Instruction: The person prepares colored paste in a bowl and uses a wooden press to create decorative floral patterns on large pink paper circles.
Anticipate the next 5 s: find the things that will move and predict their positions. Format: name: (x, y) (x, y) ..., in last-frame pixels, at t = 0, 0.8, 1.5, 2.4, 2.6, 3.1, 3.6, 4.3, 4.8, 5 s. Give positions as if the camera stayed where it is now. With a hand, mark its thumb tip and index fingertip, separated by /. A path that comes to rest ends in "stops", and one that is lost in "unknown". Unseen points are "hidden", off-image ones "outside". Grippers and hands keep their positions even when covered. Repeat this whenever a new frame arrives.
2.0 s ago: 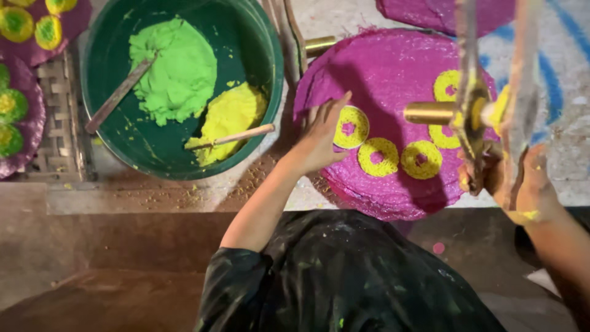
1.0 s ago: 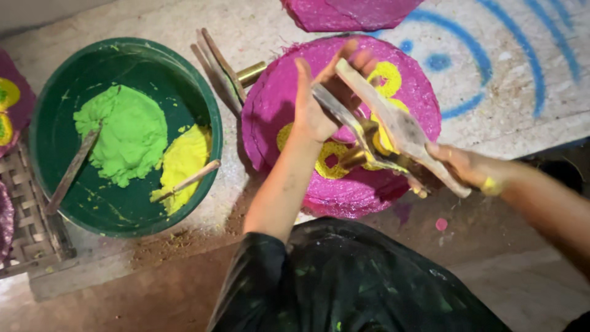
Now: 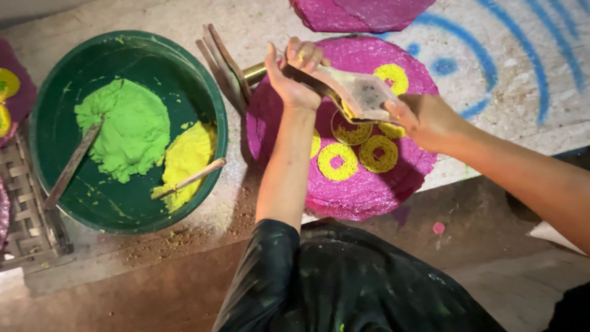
wooden dough press with brass nozzle and yellow smears: (360, 100) (469, 82) (511, 113) (376, 64) (361, 61) (357, 54) (378, 49) (402, 253) (316, 244) (240, 163)
thin white ring mold: (351, 125) (360, 122) (364, 91) (362, 80) stops
left hand: (268, 46)/(292, 59) (361, 143)/(347, 85) (364, 116)/(345, 54) (296, 0)/(313, 16) (283, 11)/(294, 24) (289, 11)/(295, 24) (312, 1)/(320, 12) (385, 260)/(403, 236) (274, 243)/(288, 223) (212, 203)/(228, 160)
right hand: (386, 103)/(388, 114) (515, 111)/(467, 113) (549, 155)/(489, 142) (411, 63)/(415, 98) (388, 62)/(398, 90) (383, 58)/(396, 71) (409, 52)/(420, 68) (482, 260)/(461, 194) (432, 270)/(433, 233) (370, 115)/(382, 101)

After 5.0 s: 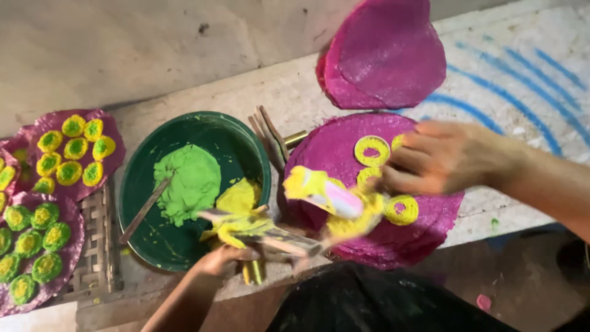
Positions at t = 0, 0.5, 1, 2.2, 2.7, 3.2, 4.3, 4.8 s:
wooden dough press with brass nozzle and yellow smears: (286, 217) (246, 203) (243, 212) (148, 247) (186, 225) (259, 176) (114, 220) (128, 226)
thin white ring mold: (372, 150) (363, 166) (382, 126) (323, 155) stops
wooden spatula for yellow dough: (244, 229) (244, 229) (244, 229) (244, 229) (244, 229) hidden (237, 220) (239, 205)
yellow dough ring: (372, 151) (372, 151) (372, 151) (372, 151) (377, 148) (330, 178) hidden hidden
lump of yellow dough: (238, 201) (238, 201) (238, 201) (238, 201) (238, 201) (238, 201) (238, 201) (176, 228)
left hand: (257, 254)/(271, 219) (259, 233)/(264, 223) (258, 239)/(261, 228) (192, 264)/(185, 248) (218, 249)/(214, 235) (275, 189)/(249, 170) (133, 225)/(110, 213) (135, 224)/(115, 212)
right hand: (384, 179)/(392, 169) (373, 148)/(367, 146) (393, 122)/(391, 117) (332, 168)/(325, 149) (383, 145)/(377, 140) (353, 165)/(348, 159) (233, 215)/(234, 208) (241, 201)/(230, 201)

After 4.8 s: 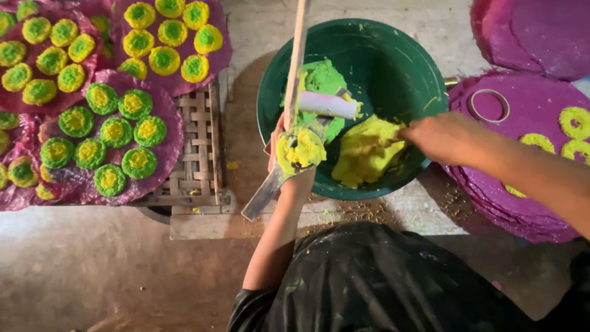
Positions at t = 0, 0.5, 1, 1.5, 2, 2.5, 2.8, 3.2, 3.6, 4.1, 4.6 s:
wooden dough press with brass nozzle and yellow smears: (300, 134) (303, 132) (335, 137) (324, 130) (303, 129) (307, 120) (295, 97) (298, 89) (280, 78) (293, 108) (298, 111)
wooden spatula for yellow dough: (387, 143) (391, 179) (348, 148) (339, 146) (339, 134) (341, 139) (335, 98) (354, 103) (334, 143) (409, 121) (396, 135)
left hand: (309, 133)/(288, 113) (317, 135)/(290, 110) (342, 163)/(333, 127) (331, 145)/(328, 115) (312, 138)/(307, 114) (314, 125)/(305, 106) (299, 104)/(285, 81) (313, 114)/(298, 85) (299, 107)/(278, 78) (292, 149)/(300, 125) (298, 157)/(301, 131)
right hand: (425, 139)/(398, 136) (417, 177)/(400, 176) (380, 155)/(380, 151) (372, 156)/(362, 137) (393, 138)/(391, 127) (375, 141)/(370, 131) (364, 134)/(360, 131) (374, 127)/(363, 108) (359, 155)/(353, 149) (429, 134)/(407, 125) (414, 146)/(402, 127)

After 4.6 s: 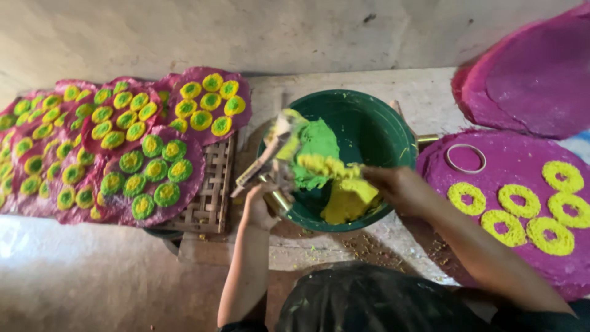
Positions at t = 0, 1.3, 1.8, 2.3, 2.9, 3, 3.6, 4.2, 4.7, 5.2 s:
wooden dough press with brass nozzle and yellow smears: (278, 152) (562, 247) outside outside outside outside (533, 227) (492, 203) (491, 194) (506, 209)
thin white ring mold: (466, 159) (466, 159) (466, 159) (466, 159) (448, 214) (449, 215) (459, 226) stops
wooden spatula for yellow dough: (348, 172) (363, 215) stops
round stack of pink sheets with yellow rings: (512, 207) (512, 207) (512, 207) (496, 222) (506, 223) stops
left hand: (275, 188)/(282, 169) (556, 272)/(559, 249) (423, 183)/(400, 169) (437, 235)/(419, 214) (456, 235)/(445, 190) (458, 235)/(452, 191) (463, 156)/(496, 146) (412, 165)/(422, 162) (417, 157)/(426, 157) (435, 171)/(457, 168)
right hand: (370, 184)/(361, 169) outside outside outside outside outside (571, 261)/(532, 263) (522, 215)/(536, 252) (517, 206)/(529, 228) (542, 225)/(557, 253)

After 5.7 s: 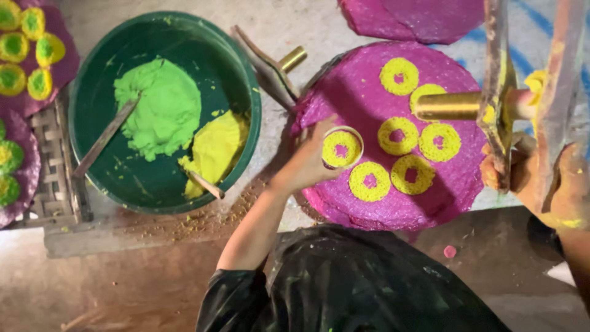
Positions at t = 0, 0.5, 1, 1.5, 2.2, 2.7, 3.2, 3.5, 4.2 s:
wooden dough press with brass nozzle and yellow smears: (518, 106) (494, 113) (367, 86) (369, 89) (383, 94) (512, 110) (542, 140) (434, 150) (265, 290)
thin white ring mold: (341, 148) (357, 112) (347, 115) (347, 115) (347, 115) (355, 111) (353, 62) (355, 53) (355, 53)
left hand: (346, 170)/(339, 115) (356, 136)/(351, 75) (266, 39)/(295, 45) (285, 55)/(303, 62) (287, 63)/(323, 53) (363, 133)/(340, 76) (361, 80)/(341, 14) (404, 178)/(427, 152) (238, 246)/(233, 243)
right hand: (557, 138)/(490, 153) (547, 152)/(474, 130) (401, 94)/(411, 127) (394, 95)/(408, 113) (423, 99)/(431, 119) (560, 158)/(492, 146) (570, 191)/(512, 180) (470, 216)/(464, 173) outside/(292, 299)

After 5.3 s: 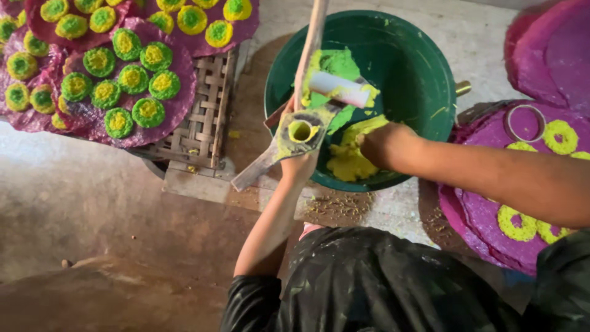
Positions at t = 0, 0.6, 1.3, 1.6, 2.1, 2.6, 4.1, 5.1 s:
wooden dough press with brass nozzle and yellow smears: (304, 115) (303, 110) (367, 151) (390, 141) (351, 106) (328, 94) (572, 214) outside
wooden spatula for yellow dough: hidden (396, 176) (427, 172) (437, 156) (403, 131) (381, 141) (402, 172) (402, 172)
round stack of pink sheets with yellow rings: (530, 184) (530, 184) (530, 184) (530, 184) (530, 184) (530, 184) (530, 184) (553, 206)
lump of yellow dough: (355, 152) (369, 149) (361, 150) stops
left hand: (321, 125)/(296, 97) (322, 122)/(296, 93) (380, 178)/(377, 149) (389, 162)/(395, 115) (357, 125)/(339, 91) (334, 111)/(311, 74) (555, 217)/(584, 186) (454, 222)/(432, 191)
right hand: (374, 151)/(377, 151) (428, 177)/(411, 175) (454, 189)/(437, 172) (470, 168)/(456, 149) (411, 157)/(402, 123) (389, 156)/(382, 135) (580, 280)/(547, 239) outside

